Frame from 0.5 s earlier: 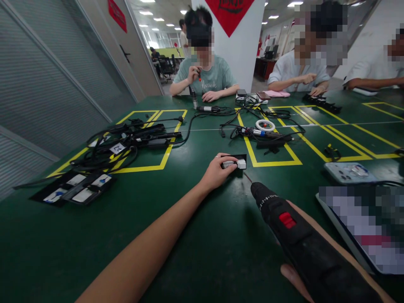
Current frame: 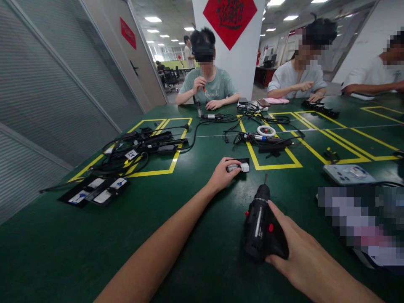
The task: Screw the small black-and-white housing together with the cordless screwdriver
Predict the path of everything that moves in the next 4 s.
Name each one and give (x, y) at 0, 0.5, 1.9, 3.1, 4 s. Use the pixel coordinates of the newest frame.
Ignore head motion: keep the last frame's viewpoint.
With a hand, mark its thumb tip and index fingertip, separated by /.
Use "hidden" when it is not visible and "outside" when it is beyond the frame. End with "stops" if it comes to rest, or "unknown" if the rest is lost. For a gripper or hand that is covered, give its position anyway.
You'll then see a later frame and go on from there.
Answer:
black cordless screwdriver: (266, 233) (259, 237) stops
small black-and-white housing: (237, 166) (239, 166) (240, 166) (246, 158) (242, 163)
right hand: (274, 251)/(269, 200) (248, 179)/(253, 163) (244, 168)/(245, 166) (247, 164)/(248, 164) (251, 155)/(250, 154)

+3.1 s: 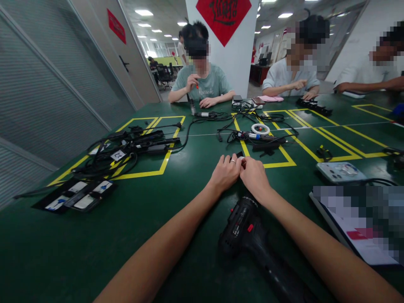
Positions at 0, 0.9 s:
right hand: (241, 164)/(241, 164) (245, 154)/(244, 154)

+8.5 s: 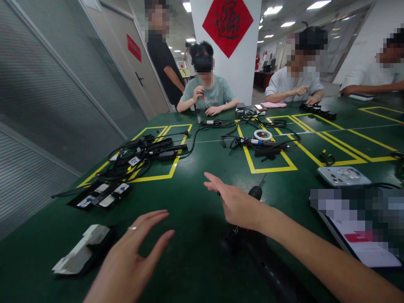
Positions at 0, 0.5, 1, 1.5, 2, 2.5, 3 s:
right hand: (226, 208)/(208, 175) (234, 216)/(213, 188) (236, 217)/(223, 190) (239, 210)/(228, 206) (238, 211)/(228, 211) (231, 214)/(228, 217) (231, 218)/(230, 222)

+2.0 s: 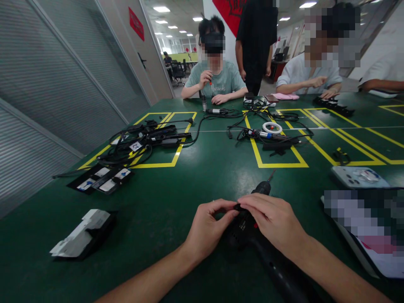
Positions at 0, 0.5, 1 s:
right hand: (248, 207)/(237, 206) (239, 209)/(236, 212) (239, 213)/(237, 217)

